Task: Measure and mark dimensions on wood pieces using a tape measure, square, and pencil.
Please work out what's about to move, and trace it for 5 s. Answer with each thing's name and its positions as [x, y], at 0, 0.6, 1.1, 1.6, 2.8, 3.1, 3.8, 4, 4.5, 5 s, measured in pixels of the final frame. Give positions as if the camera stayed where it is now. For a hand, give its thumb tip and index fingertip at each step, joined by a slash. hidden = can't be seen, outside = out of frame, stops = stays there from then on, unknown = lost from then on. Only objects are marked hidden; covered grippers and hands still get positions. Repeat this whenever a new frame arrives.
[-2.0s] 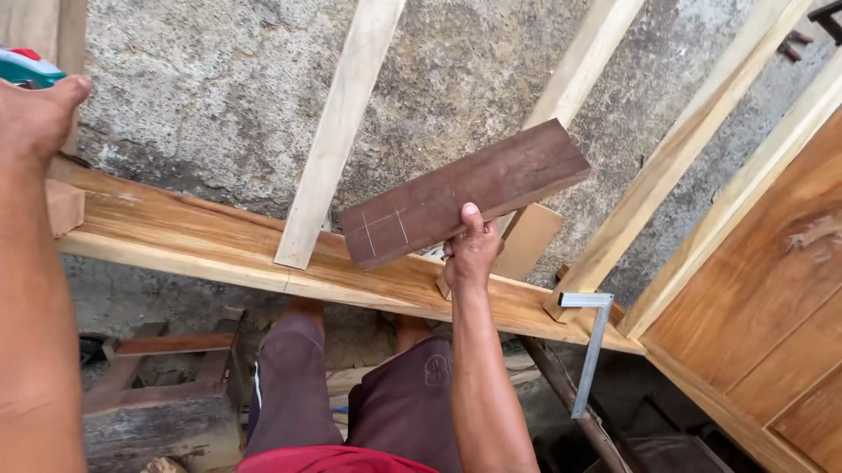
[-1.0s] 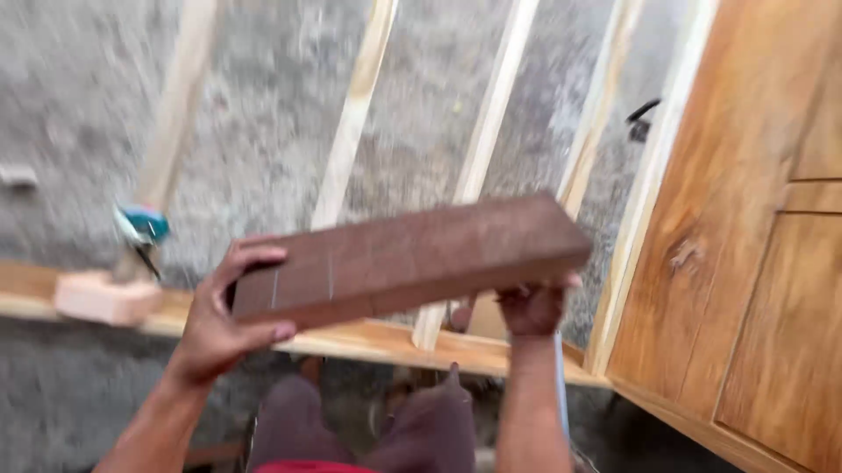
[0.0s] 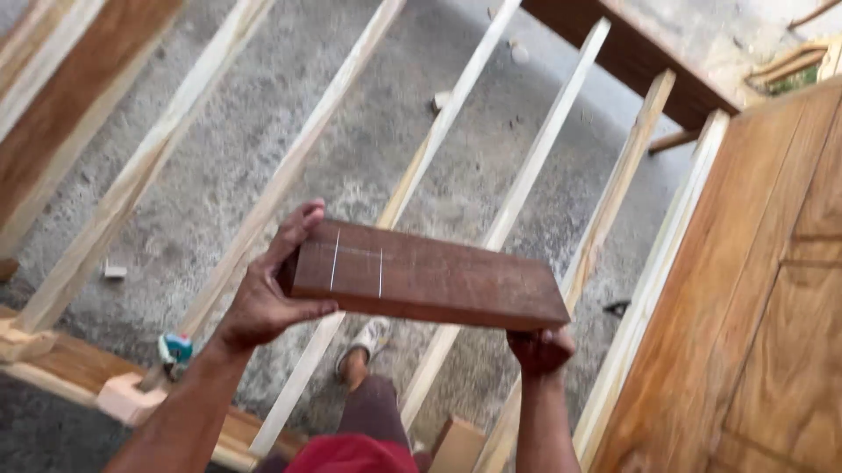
reddish-brown wooden block: [424, 276] [499, 203] [612, 161] [628, 123] [525, 51] [520, 50] [521, 47] stops
left hand: [334, 309]/[318, 213] [408, 141]/[410, 113] [554, 53]/[552, 50] [578, 50]/[573, 34] [499, 39]/[506, 50] [511, 39]/[498, 45] [515, 41]/[502, 47] [516, 38]/[503, 44] [512, 39]/[495, 48] [508, 38]/[495, 47]
right hand: [542, 329]/[531, 303] [596, 273]/[573, 264] [669, 257]/[646, 239] [686, 202]/[665, 194] [572, 70]/[565, 76] [568, 66]/[558, 70] [568, 63]/[561, 68] [567, 58]/[561, 63] [565, 59]/[560, 65] [556, 55]/[546, 76]

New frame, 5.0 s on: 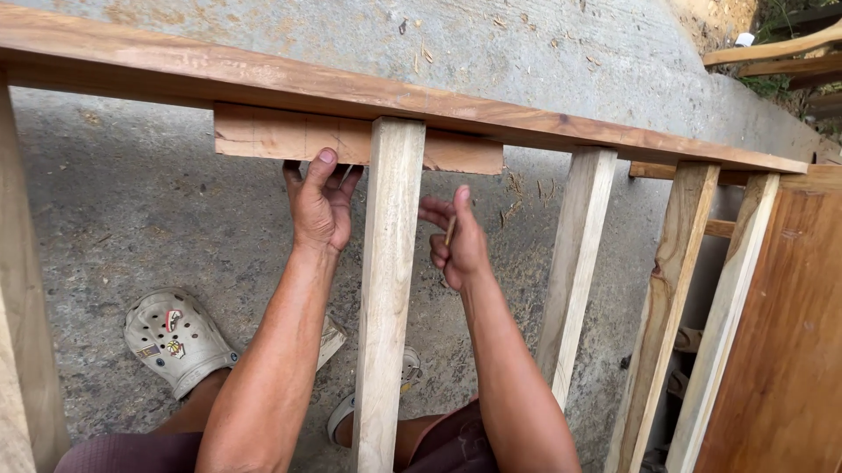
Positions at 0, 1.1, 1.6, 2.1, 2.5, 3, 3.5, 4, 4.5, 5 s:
reddish-brown wooden block: [358, 139] [358, 157] [345, 147] [339, 156] [383, 161] [372, 153] [366, 155] [363, 156] [346, 153] [335, 163]
yellow pencil: [450, 230] hidden hidden [438, 209] [470, 213] [464, 209] [460, 206] [461, 201] [462, 197] [487, 163]
left hand: [332, 160]/[299, 138] [328, 164]/[319, 145] [310, 161]/[303, 144] [303, 164]/[293, 149] [323, 181]/[342, 157] [309, 172]/[341, 149] [303, 174]/[334, 150] [299, 178]/[336, 144] [285, 179]/[324, 142] [279, 190]/[316, 153]
right hand: [465, 196]/[439, 197] [364, 272]/[398, 209] [456, 155]/[471, 162] [450, 161]/[438, 159] [483, 166]/[471, 162] [480, 163]/[465, 160] [475, 161]/[461, 158] [473, 162]/[455, 165] [475, 156]/[461, 152] [504, 154]/[485, 156]

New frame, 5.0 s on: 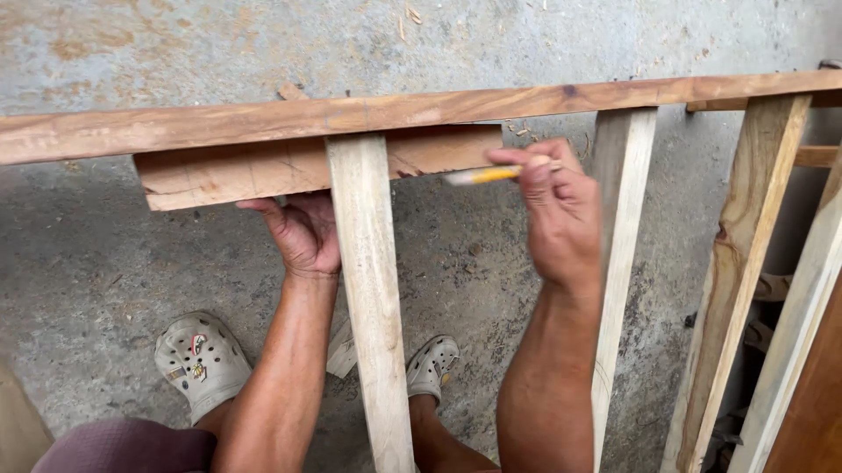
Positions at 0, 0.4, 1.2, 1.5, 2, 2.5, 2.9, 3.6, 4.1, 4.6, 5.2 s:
reddish-brown wooden block: [320, 164] [305, 158] [306, 157] [308, 160] [306, 148] [290, 153] [328, 155] [314, 139] [322, 154] [320, 148] [335, 160]
yellow pencil: [500, 173] [410, 163] [390, 164] [409, 167] [401, 189] [370, 175] [298, 175] [312, 215] [338, 247] [509, 189] [490, 183]
left hand: [249, 205]/[298, 151] [235, 192]/[271, 139] [237, 190]/[275, 142] [239, 190]/[281, 141] [234, 179]/[276, 132] [218, 189]/[257, 148] [260, 191]/[302, 153] [245, 169]/[303, 136] [249, 176]/[296, 140] [242, 179]/[293, 131] [248, 194]/[295, 142]
right hand: [523, 163]/[498, 162] [403, 156]/[402, 133] [382, 167]/[381, 136] [417, 182]/[418, 163] [416, 201]/[404, 183] [392, 167]/[376, 152] [324, 211]/[321, 177] [294, 275]/[313, 239] [346, 271]/[358, 257] [497, 178]/[503, 168] [481, 143]/[485, 135]

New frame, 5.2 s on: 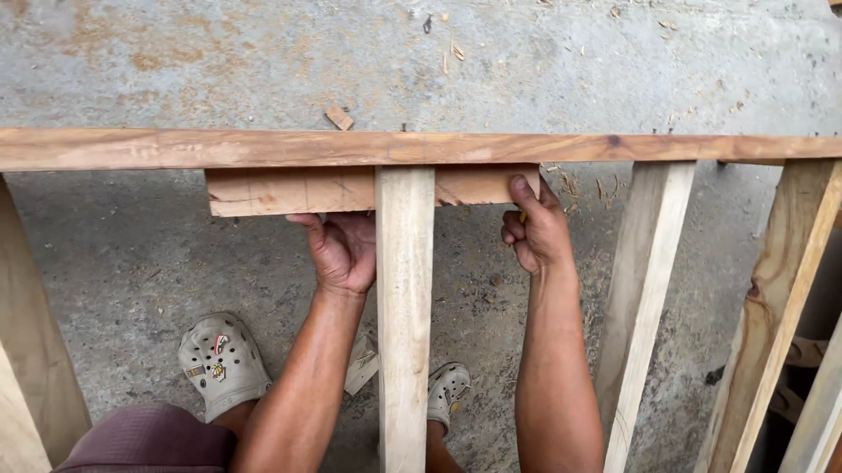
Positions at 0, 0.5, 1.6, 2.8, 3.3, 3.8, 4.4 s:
reddish-brown wooden block: [374, 189] [371, 187] [345, 205] [384, 224] [386, 223] [395, 228] [395, 232]
yellow pencil: [522, 217] [522, 212] hidden [377, 246] [384, 243] [370, 266] [376, 290]
left hand: [291, 220]/[336, 170] [290, 222]/[340, 166] [278, 246]/[318, 184] [327, 258]/[369, 214] [336, 249]/[390, 226] [334, 253]/[375, 220] [336, 252]/[378, 222]
right hand: [517, 179]/[518, 170] [521, 180]/[518, 186] [545, 180]/[540, 179] [375, 284]/[371, 248] [376, 295]/[383, 262] [373, 311]/[374, 267] [363, 334]/[380, 306]

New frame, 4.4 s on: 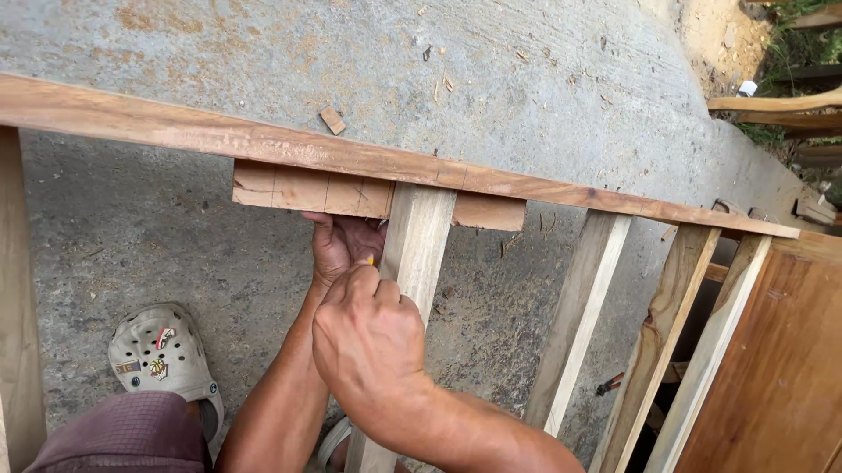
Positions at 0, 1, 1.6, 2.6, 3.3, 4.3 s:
reddish-brown wooden block: [379, 198] [385, 205] [396, 191] [379, 223] [367, 219] [375, 219]
yellow pencil: [370, 261] [502, 222] [505, 263] [410, 252] [373, 243] [573, 291]
left hand: [311, 209]/[359, 184] [330, 226]/[358, 181] [338, 210]/[366, 169] [311, 248]/[354, 203] [338, 252]/[339, 208] [326, 239]/[337, 198]
right hand: [351, 307]/[372, 279] [501, 251]/[513, 225] [520, 283]/[519, 247] [432, 263]/[427, 251] [379, 255]/[390, 249] [575, 294]/[587, 285]

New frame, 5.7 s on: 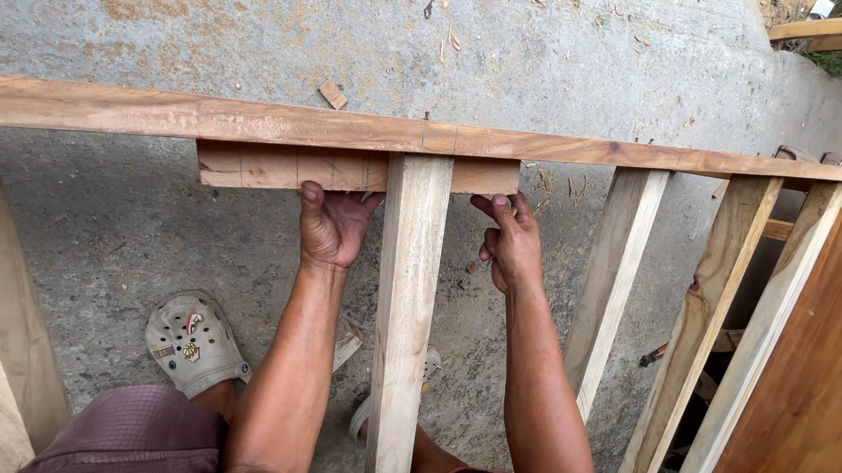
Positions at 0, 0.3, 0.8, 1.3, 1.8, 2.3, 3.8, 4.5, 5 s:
reddish-brown wooden block: [358, 169] [365, 168] [378, 173] [381, 172] [376, 171] [378, 166] [334, 180] [334, 184] [325, 182]
yellow pencil: hidden hidden hidden hidden hidden hidden [475, 187] [479, 193] [546, 203]
left hand: [310, 193]/[333, 145] [321, 194]/[338, 147] [325, 194]/[353, 150] [338, 194]/[356, 150] [330, 189]/[352, 144] [324, 189]/[352, 143] [275, 205]/[306, 151] [278, 208]/[303, 151] [271, 210]/[293, 151]
right hand: [500, 196]/[500, 183] [503, 193]/[502, 181] [515, 206]/[511, 204] [518, 207]/[514, 203] [517, 206]/[511, 196] [521, 210]/[516, 204] [466, 184]/[462, 172] [472, 190]/[465, 178] [545, 208]/[547, 198]

